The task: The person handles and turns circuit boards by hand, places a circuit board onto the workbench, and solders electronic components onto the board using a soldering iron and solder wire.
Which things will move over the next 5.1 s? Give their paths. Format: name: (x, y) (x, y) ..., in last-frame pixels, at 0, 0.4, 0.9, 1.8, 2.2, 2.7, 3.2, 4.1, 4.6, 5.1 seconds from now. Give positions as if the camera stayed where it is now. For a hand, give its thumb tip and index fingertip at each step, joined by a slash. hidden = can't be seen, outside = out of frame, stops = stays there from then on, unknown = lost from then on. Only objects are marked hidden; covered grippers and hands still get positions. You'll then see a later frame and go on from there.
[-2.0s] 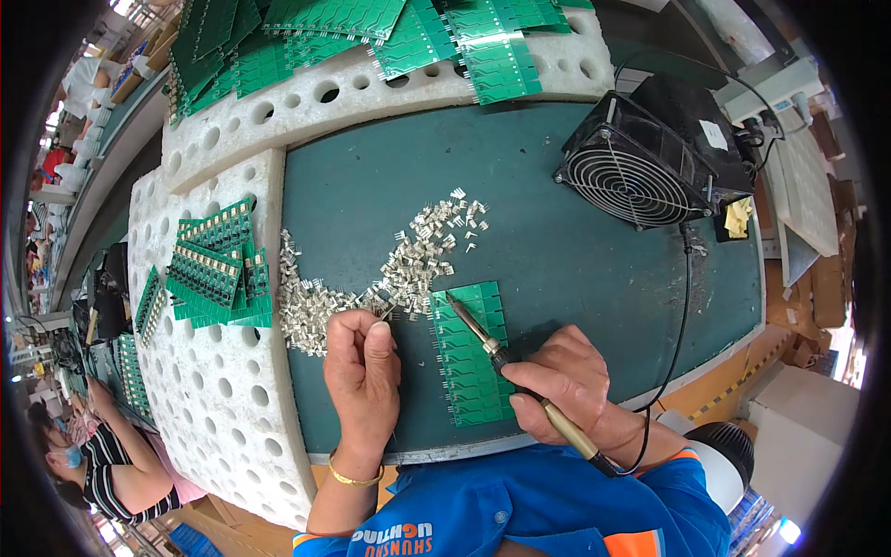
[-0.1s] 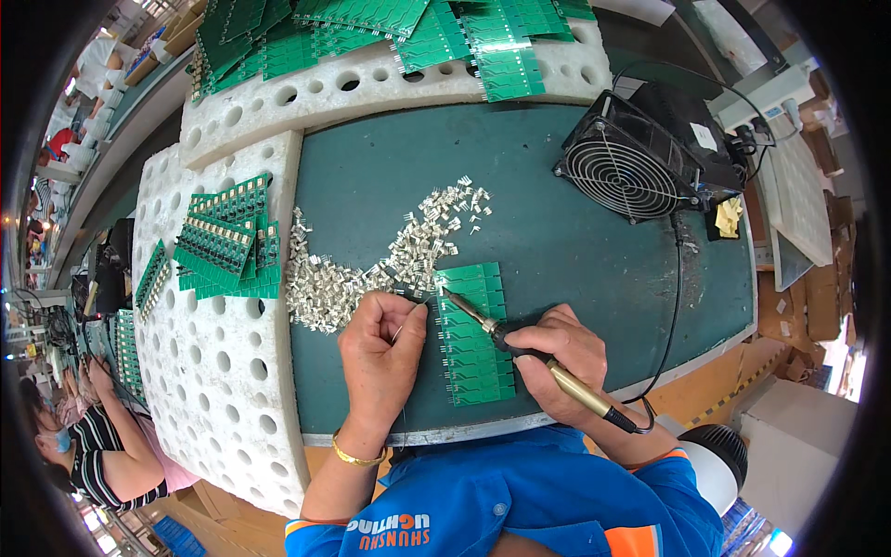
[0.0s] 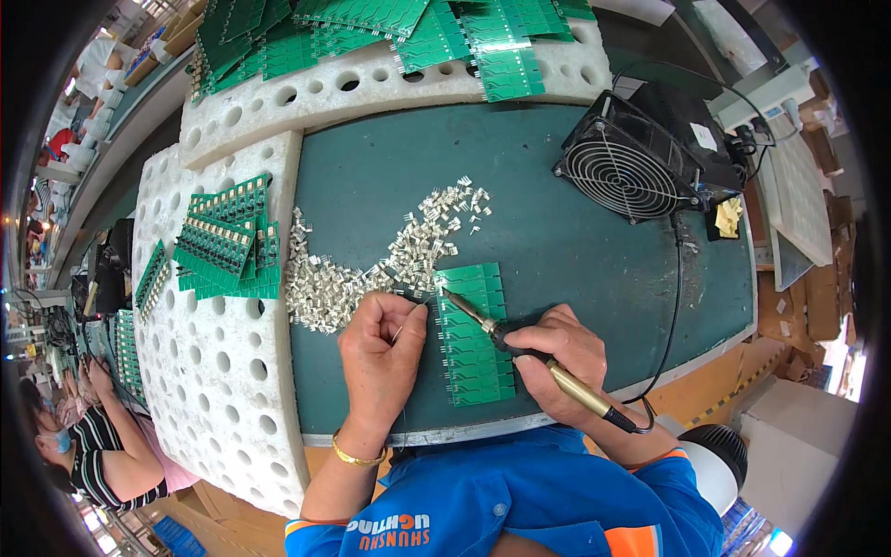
soldering iron with gold handle: (535, 354) (534, 353) (532, 353) (518, 370) (515, 374) (515, 376) (515, 377) (517, 370) stops
right hand: (513, 361)/(515, 337) (512, 360)/(513, 338) (512, 362)/(514, 338) (503, 372)/(505, 353) (499, 379)/(503, 357) (498, 383)/(501, 359) (498, 385)/(501, 361) (500, 379)/(504, 355) (498, 379)/(502, 354) (511, 373)/(512, 353)

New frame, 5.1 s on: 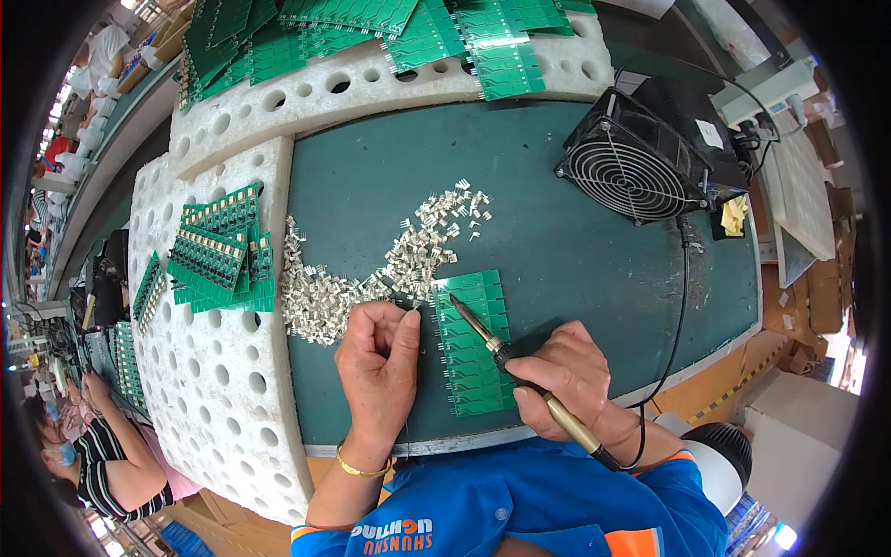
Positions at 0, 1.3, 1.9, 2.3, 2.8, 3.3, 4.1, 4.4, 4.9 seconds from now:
soldering iron with gold handle: (526, 380) (538, 411) (551, 389) (539, 386) (534, 381) (532, 379) (525, 386) (522, 388) (517, 394)
thin solder wire: (409, 313) (487, 429) (400, 349) (404, 334) (407, 334) stops
left hand: (409, 316)/(398, 321) (498, 432)/(487, 429) (407, 350)/(403, 350) (411, 331)/(406, 332) (413, 333)/(408, 334) stops
right hand: (514, 383)/(515, 364) (505, 419)/(521, 401) (529, 413)/(535, 382) (518, 396)/(524, 378) (513, 390)/(518, 374) (513, 387)/(517, 374) (509, 389)/(513, 378) (507, 393)/(510, 383) (503, 402)/(506, 391)

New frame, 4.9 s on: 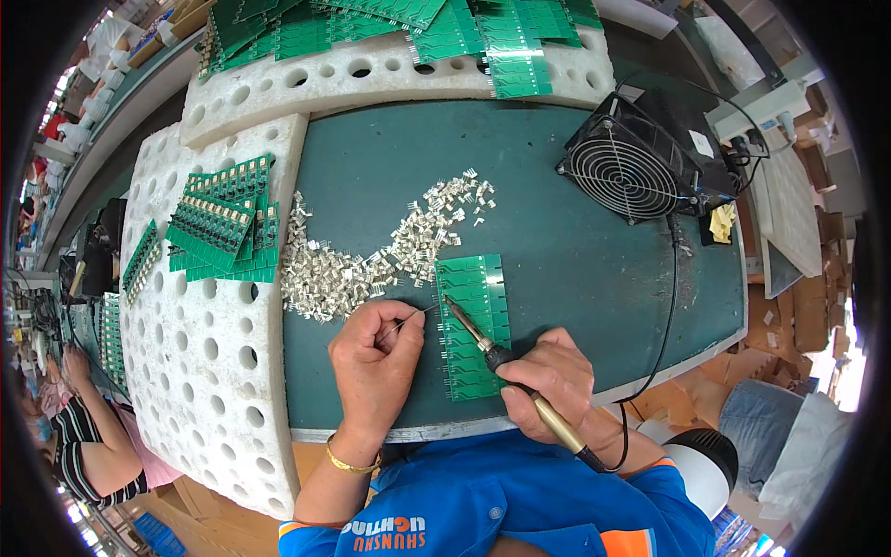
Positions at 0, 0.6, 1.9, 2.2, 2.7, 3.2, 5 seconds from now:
soldering iron with gold handle: (515, 377) (515, 380) (517, 370) (518, 371) (529, 371) (531, 369) (526, 377)
right hand: (500, 386)/(506, 372) (498, 391)/(504, 373) (503, 379)/(506, 365) (504, 379)/(506, 364) (514, 376)/(519, 363) (517, 375)/(523, 361) (510, 383)/(516, 371)

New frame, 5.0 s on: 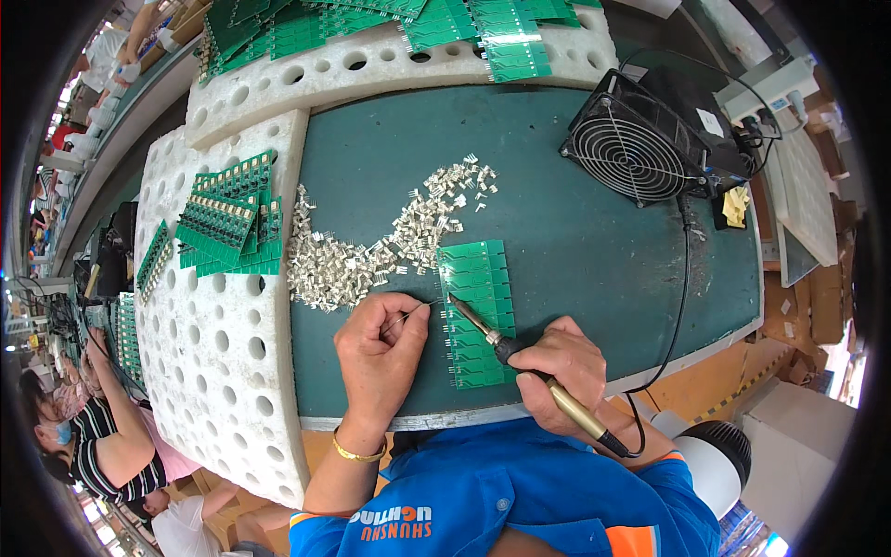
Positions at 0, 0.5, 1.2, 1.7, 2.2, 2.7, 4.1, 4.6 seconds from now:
soldering iron with gold handle: (529, 366) (527, 368) (525, 374) (518, 380) (516, 382) (515, 387) (530, 367) (526, 366)
right hand: (514, 372)/(519, 360) (512, 373)/(518, 362) (509, 380)/(514, 367) (504, 388)/(507, 373) (499, 395)/(504, 377) (499, 399)/(501, 381) (514, 373)/(521, 360) (517, 371)/(518, 362)

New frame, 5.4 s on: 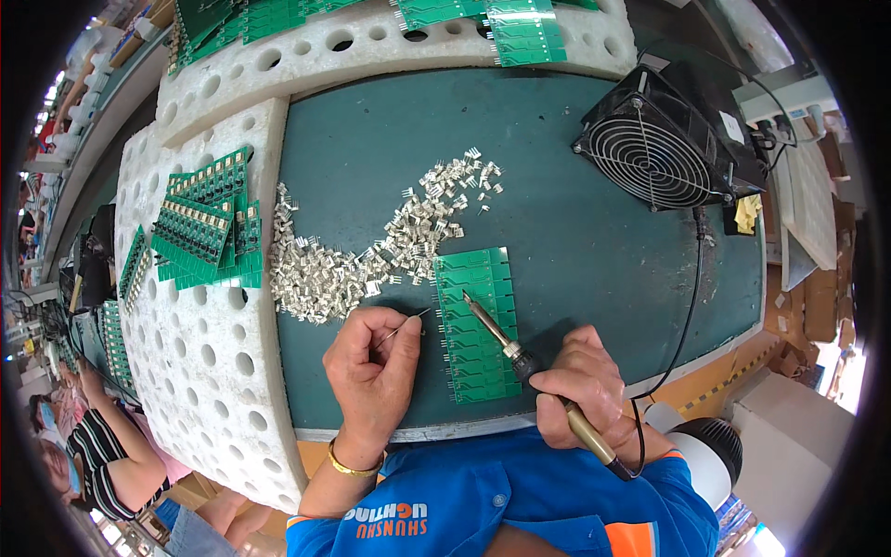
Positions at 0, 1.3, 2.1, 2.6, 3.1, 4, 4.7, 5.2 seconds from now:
soldering iron with gold handle: (542, 384) (544, 399) (537, 397) (536, 396) (535, 398) (532, 399) (530, 403) (526, 407)
thin solder wire: (405, 323) (407, 331) (418, 333) (419, 332) (421, 333) hidden (426, 334) (428, 336)
left hand: (413, 320)/(403, 326) (410, 330)/(400, 335) (425, 330)/(419, 333) stops
right hand: (532, 388)/(537, 377) (530, 399)/(537, 394) (522, 398)/(529, 388) (520, 399)/(528, 388) (520, 398)/(527, 391) (519, 398)/(525, 394) (518, 402)/(523, 398) (513, 409)/(518, 402)

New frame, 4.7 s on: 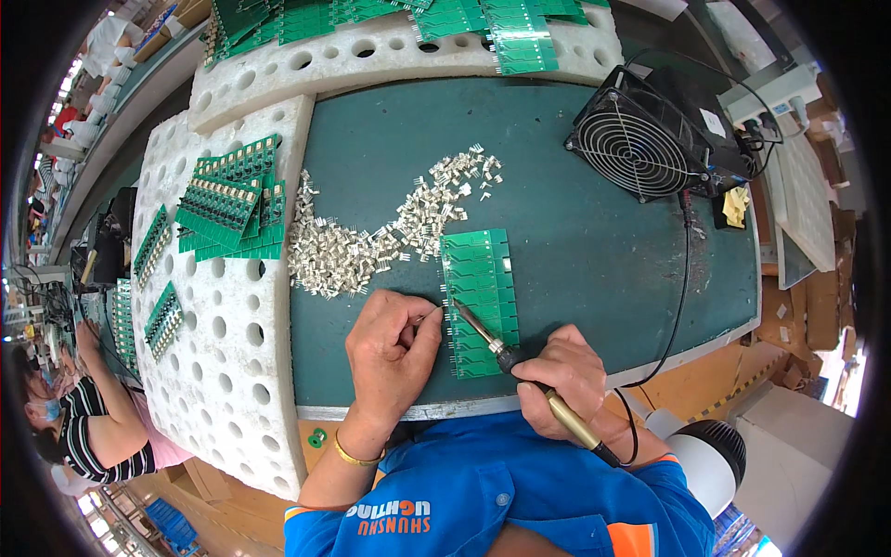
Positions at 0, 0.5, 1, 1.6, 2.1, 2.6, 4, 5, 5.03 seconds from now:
soldering iron with gold handle: (528, 377) (524, 382) (519, 389) (513, 393) (514, 395) (527, 387) (539, 364) (544, 357) (544, 358)
thin solder wire: (430, 313) (432, 315) (432, 316) (432, 318) (432, 317) (423, 312) (412, 304) (401, 304) (401, 304)
right hand: (516, 378)/(521, 370) (512, 386)/(516, 374) (504, 396)/(511, 378) (492, 406)/(504, 385) (498, 403)/(504, 389) (509, 393)/(516, 377) (519, 384)/(529, 361) (511, 396)/(523, 359) (512, 397)/(523, 358)

